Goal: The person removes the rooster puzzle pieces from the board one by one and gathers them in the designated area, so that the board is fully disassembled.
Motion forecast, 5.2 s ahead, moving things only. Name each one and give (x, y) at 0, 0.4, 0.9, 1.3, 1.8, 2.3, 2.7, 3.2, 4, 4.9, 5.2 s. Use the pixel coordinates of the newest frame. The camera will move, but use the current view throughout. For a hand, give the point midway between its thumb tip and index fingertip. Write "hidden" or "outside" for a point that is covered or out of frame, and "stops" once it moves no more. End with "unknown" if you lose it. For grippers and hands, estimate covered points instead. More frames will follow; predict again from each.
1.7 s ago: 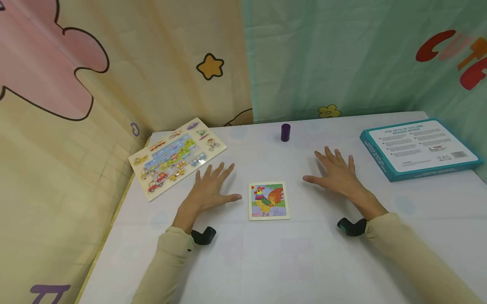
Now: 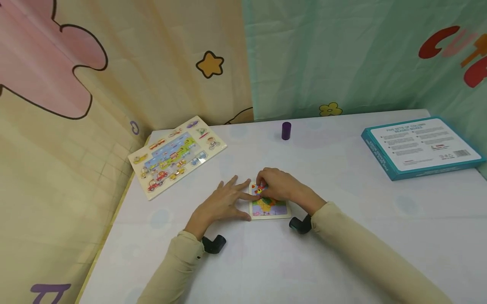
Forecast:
rooster head puzzle piece with sun: (257, 188) (257, 188) (258, 188) (257, 188) (256, 188) (260, 187) (283, 188) (303, 189) (304, 189) hidden hidden
right hand: (256, 192) (256, 193) (256, 192) (257, 187) (257, 186) (260, 184) (284, 183) (305, 185) (305, 186) (263, 190) (261, 191)

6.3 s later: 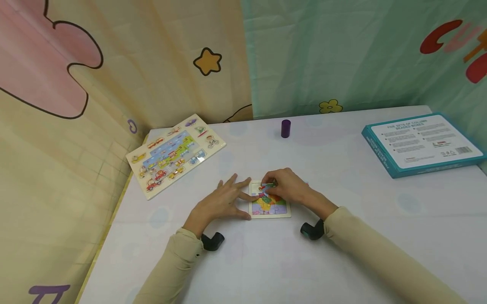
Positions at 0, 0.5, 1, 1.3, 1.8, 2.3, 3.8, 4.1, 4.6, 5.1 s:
blue sky puzzle piece: (268, 185) (268, 182) (297, 184) (314, 184) (316, 185) (316, 185) (321, 186) stops
right hand: (262, 189) (265, 186) (297, 183) (313, 184) (319, 184) (318, 185) (274, 183) stops

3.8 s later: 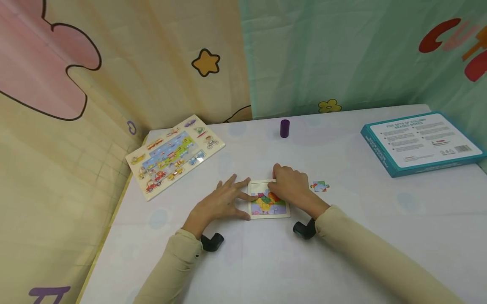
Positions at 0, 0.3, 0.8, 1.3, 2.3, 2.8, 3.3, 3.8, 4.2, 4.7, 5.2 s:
green and red tail corner puzzle piece: hidden hidden (275, 186) (279, 186) (331, 185) (336, 186) stops
right hand: (273, 183) (272, 183) (271, 183) (272, 185) (330, 179) (336, 181) (336, 182) (335, 180) (299, 184) (260, 198) (259, 199)

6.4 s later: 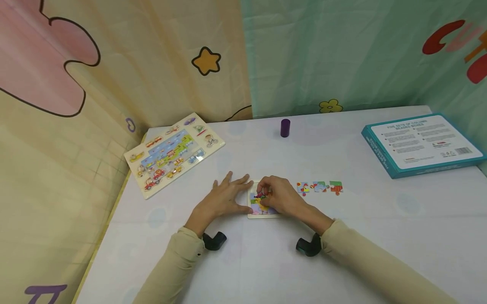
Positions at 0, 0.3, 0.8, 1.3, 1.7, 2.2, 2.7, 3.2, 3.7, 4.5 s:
purple and green edge puzzle piece: (256, 198) (257, 199) (257, 198) (269, 196) (298, 200) (305, 201) (304, 202) (305, 201) (304, 200) hidden
right hand: (259, 199) (259, 199) (258, 199) (274, 198) (299, 200) (309, 199) (306, 200) (307, 200) (307, 202) (281, 197)

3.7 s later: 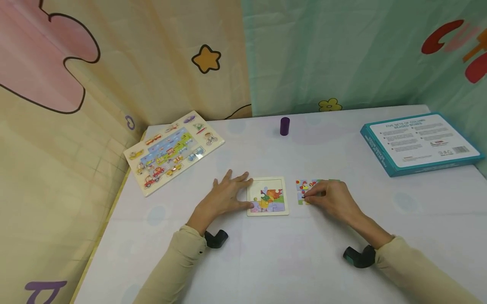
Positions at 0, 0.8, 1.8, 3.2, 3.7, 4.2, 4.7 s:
rooster body center puzzle piece: (266, 196) (266, 196) (267, 196) (295, 197) (321, 200) stops
right hand: (306, 200) (280, 195) (269, 196) (296, 193) (323, 195) stops

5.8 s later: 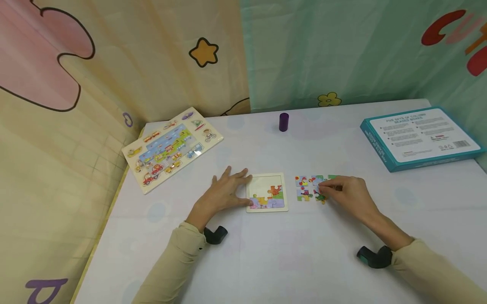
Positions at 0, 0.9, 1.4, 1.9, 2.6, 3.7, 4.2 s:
orange and green tail edge puzzle piece: (275, 191) (275, 191) (275, 193) (275, 192) (308, 189) (333, 194) (338, 195)
right hand: (319, 189) (278, 194) (277, 195) (275, 195) (312, 187) (337, 194) (286, 196)

